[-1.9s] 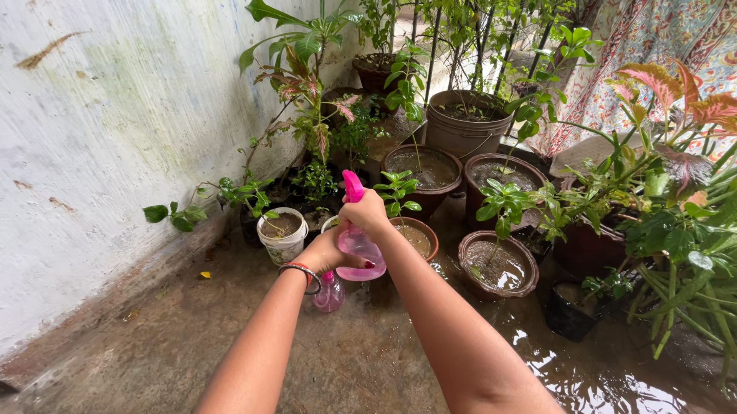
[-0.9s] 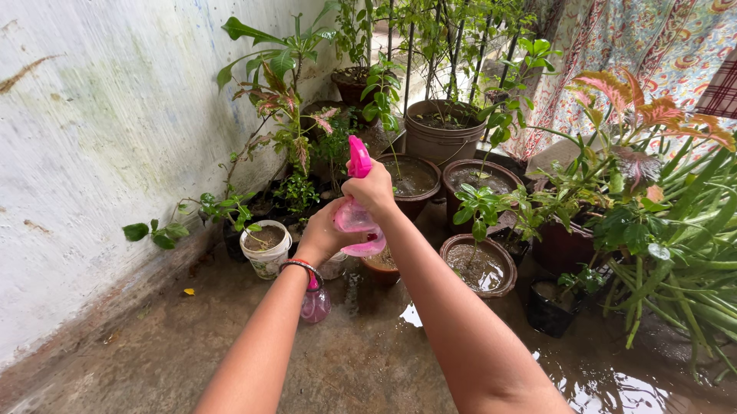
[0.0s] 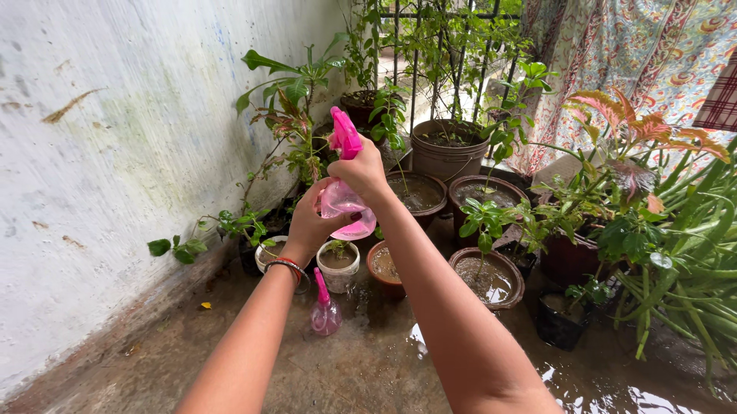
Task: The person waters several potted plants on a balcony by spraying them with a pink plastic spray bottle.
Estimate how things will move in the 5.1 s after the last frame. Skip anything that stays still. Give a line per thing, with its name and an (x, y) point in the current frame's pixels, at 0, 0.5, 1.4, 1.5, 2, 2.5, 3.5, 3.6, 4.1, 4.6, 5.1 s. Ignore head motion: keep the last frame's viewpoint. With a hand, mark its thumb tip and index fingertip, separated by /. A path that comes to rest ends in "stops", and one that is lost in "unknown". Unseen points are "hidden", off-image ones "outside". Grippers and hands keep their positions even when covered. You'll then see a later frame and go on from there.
pink plastic spray bottle: (347, 186) (338, 181) (376, 179) (380, 181) (392, 213) (410, 256) (423, 267) (421, 260) (416, 226) (413, 201) (387, 187)
left hand: (357, 217)/(339, 181) (344, 208)/(331, 175) (380, 205)/(356, 164) (385, 211)/(364, 171) (400, 245)/(387, 206) (417, 276)/(414, 256) (424, 295)/(415, 269) (425, 286)/(420, 258) (426, 258)/(412, 221) (418, 235)/(406, 197) (407, 229)/(373, 178)
right hand: (332, 169)/(334, 148) (326, 162)/(329, 139) (366, 159)/(372, 139) (370, 162)/(375, 143) (381, 195)/(384, 179) (397, 242)/(398, 225) (408, 251)/(410, 236) (408, 244)/(411, 229) (410, 210)/(415, 196) (406, 180)/(413, 165) (380, 164)/(390, 143)

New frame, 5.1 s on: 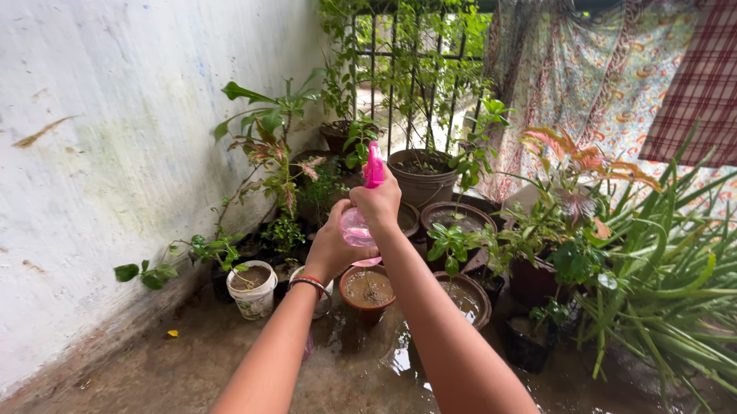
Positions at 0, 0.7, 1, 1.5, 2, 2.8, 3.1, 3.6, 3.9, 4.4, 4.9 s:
pink plastic spray bottle: (363, 213) (322, 209) (308, 205) (296, 204) (284, 207) (339, 204) (366, 204) (389, 211) (393, 219) (401, 217) (400, 215)
left hand: (382, 253)/(350, 204) (334, 236)/(319, 201) (320, 235)/(304, 200) (309, 234)/(293, 199) (300, 240)/(284, 205) (350, 237)/(332, 197) (375, 237)/(360, 205) (405, 243)/(373, 202) (408, 246)/(386, 208) (411, 248)/(395, 211) (411, 247)/(395, 209)
right hand: (356, 191)/(366, 171) (302, 197)/(313, 175) (293, 188)/(304, 173) (280, 186)/(291, 172) (268, 190)/(279, 176) (329, 187)/(335, 169) (357, 186)/(364, 171) (382, 193)/(390, 183) (384, 202)/(395, 193) (393, 202)/(402, 188) (392, 198)/(401, 184)

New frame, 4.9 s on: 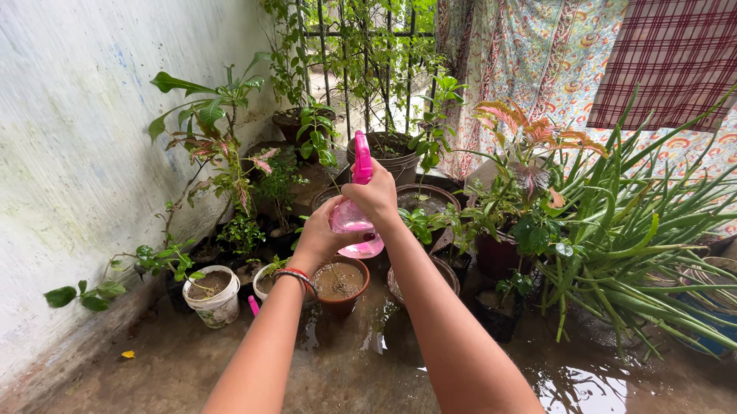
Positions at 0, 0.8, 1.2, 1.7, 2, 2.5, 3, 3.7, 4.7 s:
pink plastic spray bottle: (357, 205) (328, 202) (307, 208) (278, 216) (268, 218) (258, 224) (268, 226) (281, 219) (362, 207)
left hand: (370, 237)/(351, 199) (339, 234)/(321, 195) (314, 240)/(299, 203) (293, 248)/(275, 207) (283, 250)/(263, 208) (271, 255)/(258, 220) (272, 249)/(270, 218) (283, 239)/(287, 214) (374, 247)/(357, 200)
right hand: (347, 188)/(356, 172) (317, 184)/(325, 170) (292, 192)/(297, 170) (265, 201)/(271, 179) (252, 206)/(258, 188) (239, 212)/(243, 192) (251, 212)/(252, 196) (267, 208)/(265, 184) (351, 192)/(357, 164)

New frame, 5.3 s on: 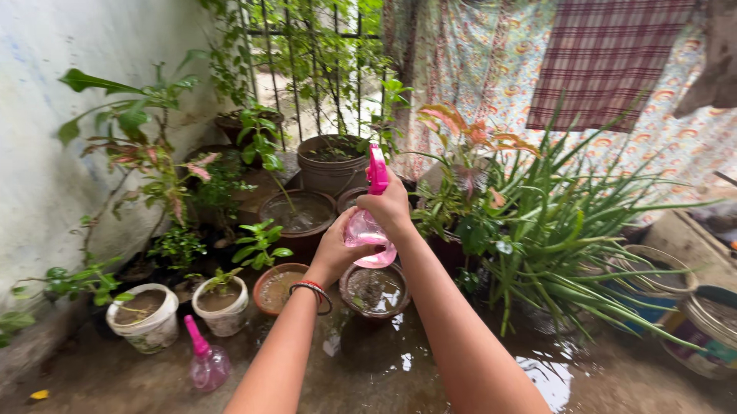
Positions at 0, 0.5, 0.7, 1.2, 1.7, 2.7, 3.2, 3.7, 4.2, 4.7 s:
pink plastic spray bottle: (371, 215) (411, 213) (417, 210) (417, 207) (404, 205) (390, 219) (388, 216) (385, 208) (405, 206) (458, 201)
left hand: (382, 248)/(364, 207) (416, 247)/(403, 205) (422, 246)/(410, 203) (423, 245)/(413, 200) (411, 242)/(399, 197) (393, 249)/(385, 212) (392, 248)/(381, 209) (390, 243)/(379, 203) (412, 242)/(395, 197) (467, 238)/(450, 191)
right hand: (360, 199)/(370, 173) (403, 194)/(414, 179) (410, 193)/(421, 177) (409, 190)/(420, 172) (395, 187)/(406, 165) (382, 200)/(393, 186) (379, 197)/(389, 177) (377, 190)/(387, 170) (398, 184)/(409, 164) (450, 177)/(463, 163)

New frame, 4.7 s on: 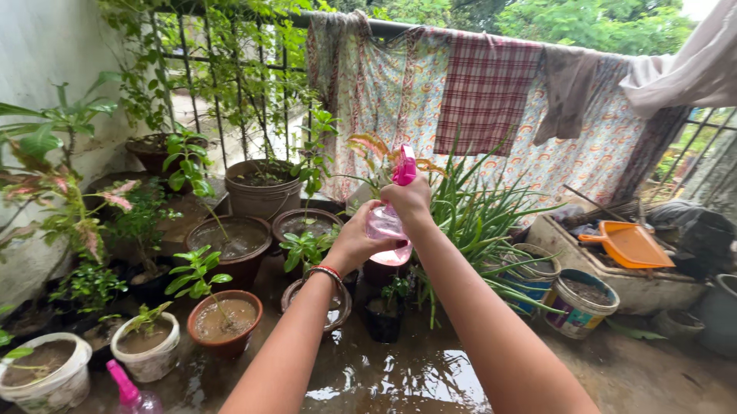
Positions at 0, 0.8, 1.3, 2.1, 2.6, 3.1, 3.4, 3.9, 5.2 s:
pink plastic spray bottle: (393, 213) (452, 228) (439, 264) (424, 290) (434, 280) (442, 274) (441, 278) (438, 284) (440, 253)
left hand: (403, 243)/(385, 205) (465, 263)/(442, 222) (457, 295)/(433, 253) (435, 326)/(420, 285) (444, 312)/(433, 273) (452, 305)/(442, 267) (453, 309)/(442, 273) (449, 315)/(443, 284) (453, 285)/(432, 245)
right hand: (384, 193)/(393, 181) (438, 212)/(441, 194) (426, 247)/(430, 231) (413, 276)/(418, 254) (421, 263)/(426, 248) (431, 255)/(434, 240) (429, 259)/(434, 242) (426, 268)/(431, 254) (430, 234)/(435, 217)

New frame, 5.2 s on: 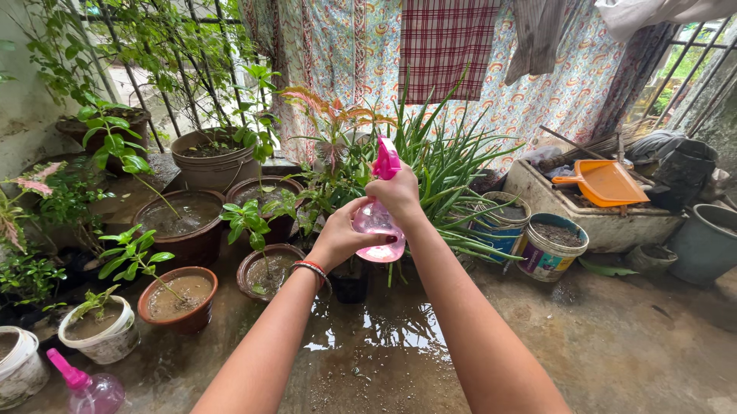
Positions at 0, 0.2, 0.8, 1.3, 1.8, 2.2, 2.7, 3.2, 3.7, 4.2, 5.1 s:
pink plastic spray bottle: (380, 208) (389, 211) (427, 217) (427, 217) (434, 216) (447, 217) (447, 217) (423, 213) (427, 213) (437, 218) (429, 215)
left hand: (391, 240)/(374, 201) (401, 242)/(386, 203) (436, 245)/(421, 210) (434, 245)/(419, 213) (442, 243)/(428, 210) (454, 243)/(437, 210) (451, 243)/(435, 211) (427, 239)/(414, 210) (429, 238)/(418, 207) (447, 252)/(431, 210) (437, 248)/(425, 207)
right hand: (369, 189)/(373, 170) (380, 190)/(385, 176) (418, 199)/(425, 187) (418, 199)/(423, 186) (426, 197)/(435, 183) (440, 198)/(450, 186) (439, 197)/(445, 181) (414, 196)/(420, 177) (421, 194)/(429, 175) (426, 201)/(432, 177) (418, 200)/(424, 174)

